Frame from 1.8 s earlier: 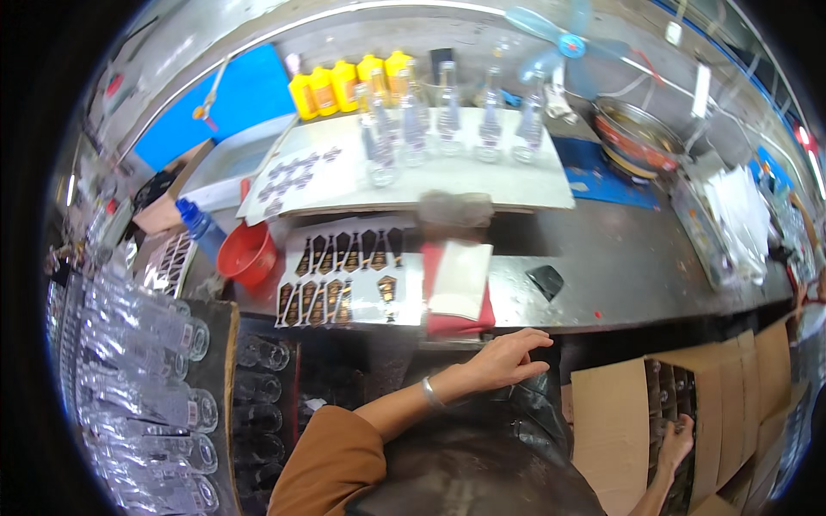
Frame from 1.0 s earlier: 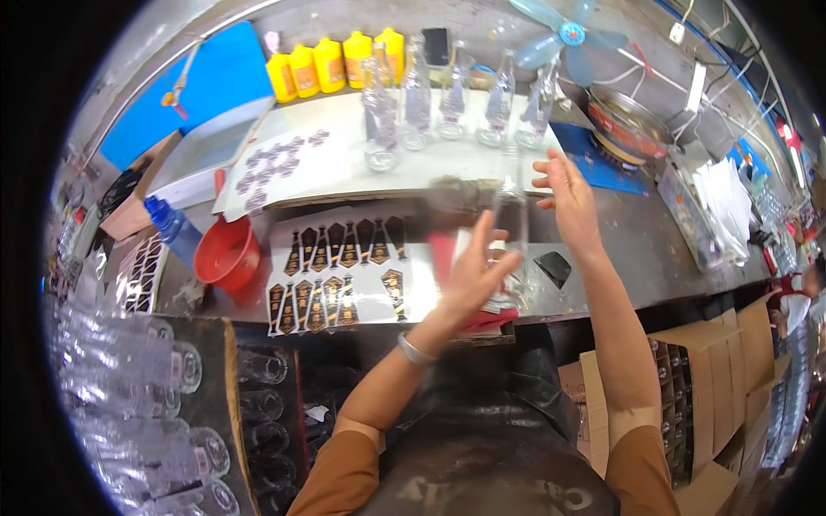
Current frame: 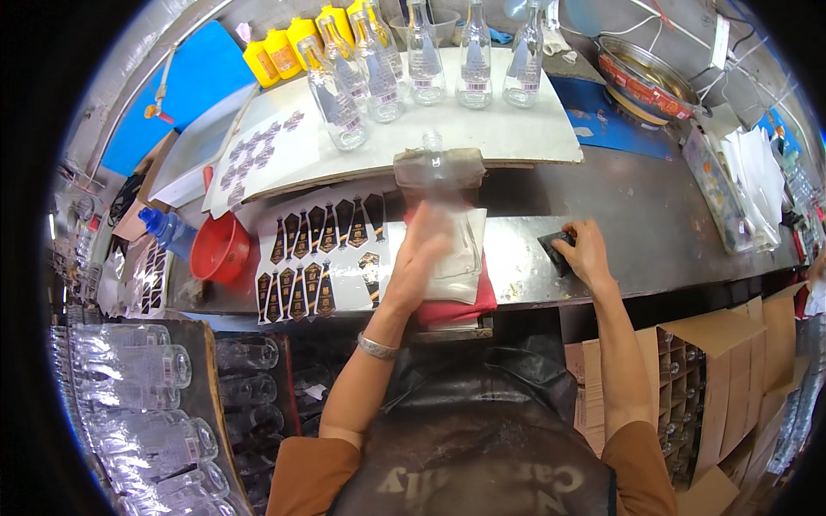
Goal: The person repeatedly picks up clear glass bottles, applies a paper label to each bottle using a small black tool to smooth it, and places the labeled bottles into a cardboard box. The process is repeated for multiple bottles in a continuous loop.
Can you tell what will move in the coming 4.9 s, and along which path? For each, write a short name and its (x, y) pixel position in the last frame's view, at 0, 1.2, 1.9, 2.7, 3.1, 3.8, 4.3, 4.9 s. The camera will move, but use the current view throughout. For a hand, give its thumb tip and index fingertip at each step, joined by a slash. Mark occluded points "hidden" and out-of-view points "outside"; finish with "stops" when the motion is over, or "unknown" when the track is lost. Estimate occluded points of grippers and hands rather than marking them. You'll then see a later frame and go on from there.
small black squeegee: (558, 250) (567, 298) (494, 285) (496, 297) (493, 297) (499, 302) (500, 299) (511, 251)
black tie-shaped label: (370, 275) (353, 291) (451, 266) (449, 243) (448, 242) (445, 225) (446, 224) (449, 234)
left hand: (441, 236)/(426, 203) (338, 291)/(360, 288) (426, 246)/(415, 209) (447, 235)/(445, 194) (447, 229)/(441, 188) (447, 248)/(423, 205) (447, 250)/(423, 209) (448, 224)/(438, 181)
right hand: (556, 241)/(567, 230) (561, 255)/(550, 268) (450, 235)/(455, 232) (456, 252)/(468, 205) (456, 250)/(465, 206) (463, 245)/(463, 224) (464, 246)/(463, 225) (520, 228)/(506, 227)

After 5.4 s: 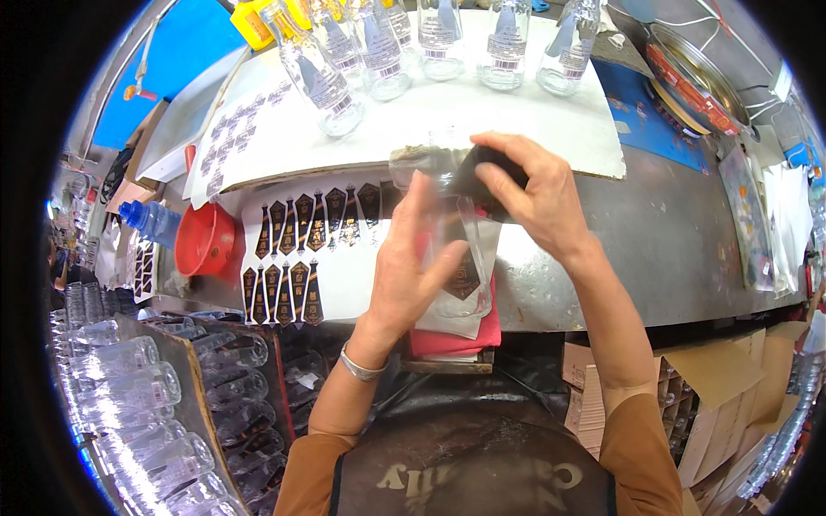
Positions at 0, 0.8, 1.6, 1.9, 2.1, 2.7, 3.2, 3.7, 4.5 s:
small black squeegee: (488, 177) (455, 237) (509, 262) (502, 248) (517, 238) (443, 277) (508, 364) (513, 341) (549, 334)
black tie-shaped label: (458, 261) (460, 266) (465, 261) (464, 256) (469, 257) (453, 246) (458, 256) (450, 237) (464, 246)
small barcode label: (216, 183) (216, 183) (216, 183) (216, 183) (216, 183) (216, 183) (216, 183) (216, 183) (207, 202)
left hand: (459, 244)/(418, 170) (419, 240)/(386, 187) (445, 185)/(453, 197) (446, 182)/(456, 197) (430, 182)/(442, 194) (374, 260)/(378, 234) (457, 320)/(418, 246) (469, 312)/(431, 248) (227, 199)/(218, 192)
right hand: (487, 171)/(481, 141) (473, 261)/(458, 248) (463, 199)/(473, 216) (459, 185)/(480, 213) (491, 178)/(488, 206) (468, 288)/(446, 278) (510, 356)/(493, 342) (499, 293)/(496, 278) (537, 294)/(534, 280)

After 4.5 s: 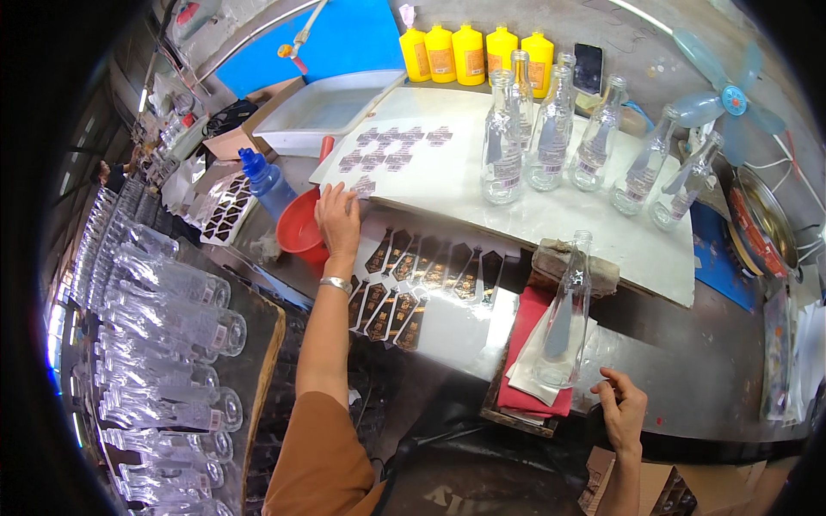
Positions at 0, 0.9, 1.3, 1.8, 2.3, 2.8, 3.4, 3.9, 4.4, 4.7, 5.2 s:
small black squeegee: (601, 419) (558, 414) (594, 407) (578, 387) (577, 382) (579, 382) (594, 292) (536, 370) (614, 280) (610, 317) (584, 301)
small barcode label: (338, 193) (571, 343) (562, 340) (558, 339) (558, 334) (558, 334) (560, 335) (566, 328) (559, 334) (547, 329) (545, 332)
left hand: (359, 202)/(352, 190) (553, 368)/(559, 355) (554, 343)/(570, 300) (554, 343)/(569, 307) (557, 340)/(570, 302) (556, 342)/(569, 304) (559, 345)/(554, 283) (551, 382)/(531, 311) (542, 382)/(530, 309) (533, 384)/(528, 309) (529, 351)/(522, 293)
right hand: (604, 384)/(604, 372) (554, 385)/(581, 349) (595, 356)/(592, 336) (572, 338)/(578, 324) (572, 334)/(576, 324) (579, 333)/(577, 324) (602, 295)/(603, 276) (555, 369)/(557, 362) (613, 285)/(613, 272) (603, 339)/(605, 322) (597, 297)/(598, 271)

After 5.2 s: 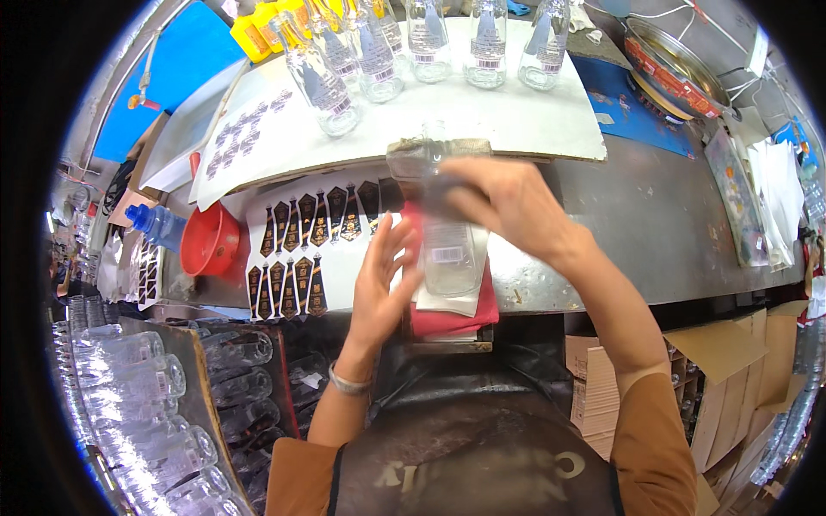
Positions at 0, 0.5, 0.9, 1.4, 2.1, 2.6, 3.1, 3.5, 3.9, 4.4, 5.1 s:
clear glass bottle: (445, 219) (472, 246) (533, 58) stops
clear glass bottle: hidden hidden hidden hidden hidden hidden (675, 384) (680, 368) (688, 384) (469, 262) (443, 224)
small black squeegee: (448, 193) (528, 262) (580, 60) (610, 303) hidden hidden (548, 346) (654, 392) (633, 360) (546, 252) (490, 339)
small barcode label: (445, 243) (467, 265) (523, 84) stops
left hand: (422, 270)/(393, 214) (459, 272)/(443, 212) (389, 353)/(378, 319) (375, 409)/(371, 413) (392, 373)/(392, 379) (388, 352)/(390, 357) (348, 315)/(358, 315) (347, 327)/(355, 326) (397, 375)/(415, 358) (481, 297)/(477, 205) (424, 240)/(414, 206)
right hand: (462, 183)/(451, 155) (480, 190)/(476, 169) outside/(562, 11) (584, 244)/(580, 242) (545, 377)/(547, 382) (544, 369)/(546, 373) (552, 370)/(554, 364) (672, 368)/(688, 367) (680, 381)/(692, 377) (507, 184)/(514, 168) (476, 271)/(477, 239)

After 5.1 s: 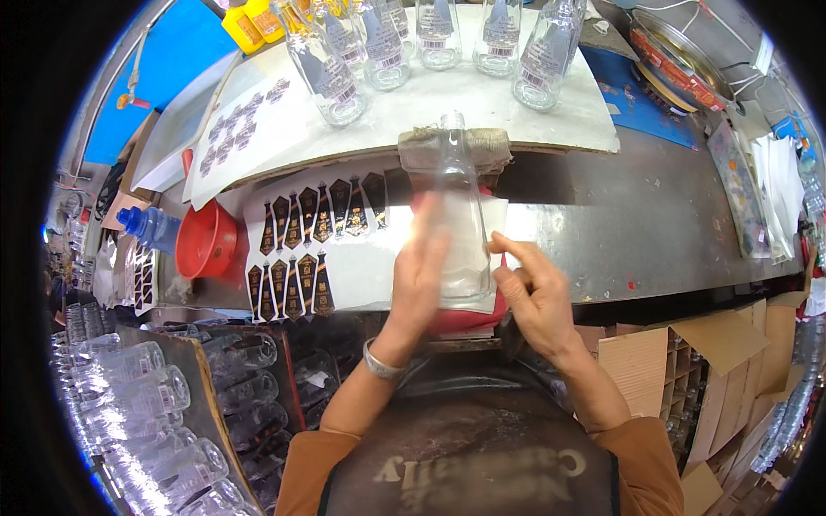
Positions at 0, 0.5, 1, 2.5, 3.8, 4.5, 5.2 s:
small black squeegee: (511, 335) (512, 336) (545, 324) (515, 292) (515, 306) (517, 305) (503, 235)
black tie-shaped label: (356, 210) (356, 210) (359, 215) (466, 243) (461, 212) (462, 210) (472, 235)
left hand: (443, 234)/(430, 198) (476, 248)/(437, 196) (393, 265)/(369, 233) (461, 220)/(474, 180) (454, 244)/(437, 202) (458, 247)/(437, 202) (468, 250)/(463, 200)
right hand: (497, 266)/(497, 232) (492, 277)/(496, 237) (531, 271)/(524, 247) (476, 242)/(483, 207) (481, 242)/(481, 216) (484, 245)/(481, 219) (458, 165)/(474, 192)

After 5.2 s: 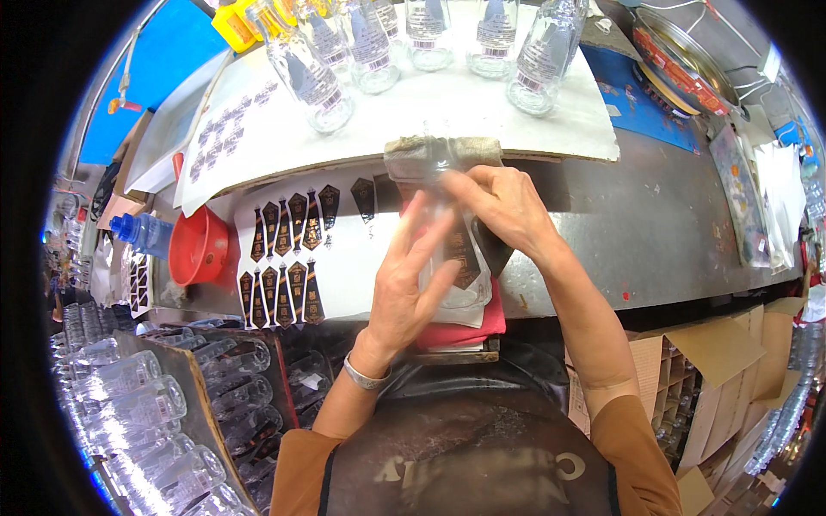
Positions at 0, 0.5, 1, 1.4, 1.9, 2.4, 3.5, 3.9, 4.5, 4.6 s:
small black squeegee: (492, 248) (494, 246) (491, 175) (462, 139) (495, 171) (448, 278) (490, 243) (492, 249) (491, 169) (492, 169)
black tie-shaped label: (458, 249) (459, 248) (457, 250) (460, 251) (454, 246) (450, 223) (453, 252) stops
right hand: (444, 176)/(463, 202) (444, 177)/(462, 199) (498, 174)/(484, 141) (465, 144)/(444, 118) (484, 203)/(470, 175) (465, 279)/(461, 267) (443, 170)/(459, 205) (447, 187)/(457, 205) (497, 169)/(494, 142) (498, 169)/(490, 141)

